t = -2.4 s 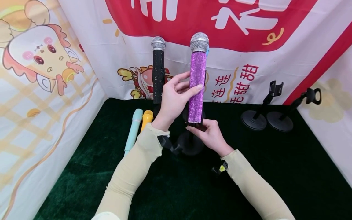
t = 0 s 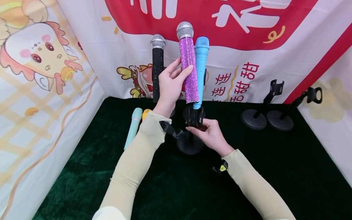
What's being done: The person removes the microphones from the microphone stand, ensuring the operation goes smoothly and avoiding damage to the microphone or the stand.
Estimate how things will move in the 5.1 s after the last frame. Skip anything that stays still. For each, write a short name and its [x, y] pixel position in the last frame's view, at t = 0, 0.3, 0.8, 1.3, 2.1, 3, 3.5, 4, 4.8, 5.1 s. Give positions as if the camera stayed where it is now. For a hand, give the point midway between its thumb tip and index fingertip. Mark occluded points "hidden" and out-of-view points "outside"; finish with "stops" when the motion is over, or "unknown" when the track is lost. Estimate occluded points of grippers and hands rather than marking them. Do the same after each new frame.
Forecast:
purple glitter microphone: [189, 64] [182, 63] [158, 69] [143, 77] [130, 96] [119, 120] [120, 128] [120, 132] stops
left hand: [184, 62] [178, 63] [155, 70] [141, 79] [128, 97] [116, 118] [117, 126] [118, 128] [117, 116] [130, 111]

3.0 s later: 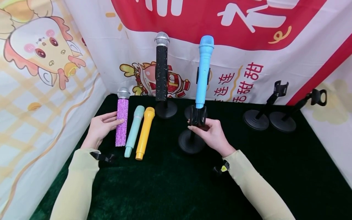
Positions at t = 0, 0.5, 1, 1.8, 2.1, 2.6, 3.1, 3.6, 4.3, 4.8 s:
purple glitter microphone: [122, 117] [123, 125] [123, 129] stops
left hand: [118, 115] [119, 123] [120, 126] [119, 113] [132, 109] [170, 109] [194, 112] stops

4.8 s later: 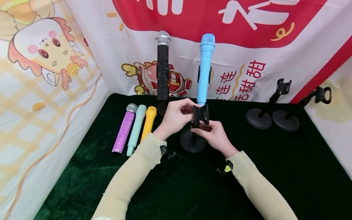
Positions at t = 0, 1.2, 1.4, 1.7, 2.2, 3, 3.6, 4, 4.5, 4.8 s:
black microphone stand: [196, 131] [196, 131] [196, 131] [196, 131] [195, 132] [195, 132] [195, 132] [198, 133] [212, 131] [224, 127]
left hand: [197, 110] [197, 111] [197, 111] [196, 112] [196, 115] [197, 116] [196, 115] [189, 112] stops
right hand: [191, 126] [191, 126] [191, 126] [190, 126] [191, 126] [191, 126] [191, 126] [194, 127] [206, 125] [218, 121]

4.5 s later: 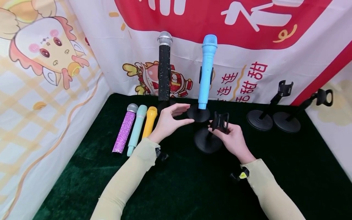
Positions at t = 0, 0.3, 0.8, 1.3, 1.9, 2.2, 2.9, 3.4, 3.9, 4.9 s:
blue microphone: [207, 71] [207, 71] [207, 71] [207, 71] [207, 72] [207, 73] [205, 71] [208, 88] [209, 96] [209, 96]
black microphone stand: [213, 133] [225, 128] [237, 118] [241, 107] stops
black microphone stand: [197, 110] [197, 110] [197, 110] [197, 110] [200, 111] [200, 111] [200, 115] [199, 126] [199, 130] [198, 130]
left hand: [188, 112] [190, 111] [193, 109] [194, 105] [198, 94] [199, 94] [199, 95] [199, 109] [200, 116] [188, 101]
right hand: [207, 126] [219, 122] [233, 112] [236, 101] [236, 100] [236, 101] [239, 107] [232, 113] [220, 119] [209, 120]

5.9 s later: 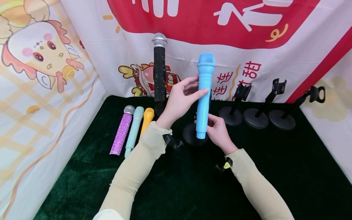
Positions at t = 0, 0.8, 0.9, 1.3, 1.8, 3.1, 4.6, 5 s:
blue microphone: [204, 96] [203, 95] [204, 95] [204, 95] [204, 92] [204, 82] stops
left hand: [201, 83] [200, 83] [200, 83] [200, 82] [201, 79] [201, 68] [200, 83] [200, 83]

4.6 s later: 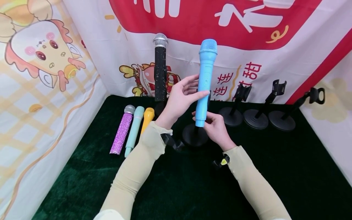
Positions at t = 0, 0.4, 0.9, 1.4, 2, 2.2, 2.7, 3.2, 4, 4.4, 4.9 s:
blue microphone: [205, 83] [205, 83] [205, 81] [205, 79] [205, 76] [206, 75] [206, 71] [206, 67] [207, 64] [206, 58] [200, 53]
black microphone stand: [196, 128] [196, 127] [196, 127] [196, 125] [197, 123] [197, 123] [198, 121] [198, 119] stops
left hand: [200, 83] [200, 83] [201, 80] [201, 77] [202, 73] [202, 72] [202, 68] [202, 64] [203, 60] [201, 53] [195, 48]

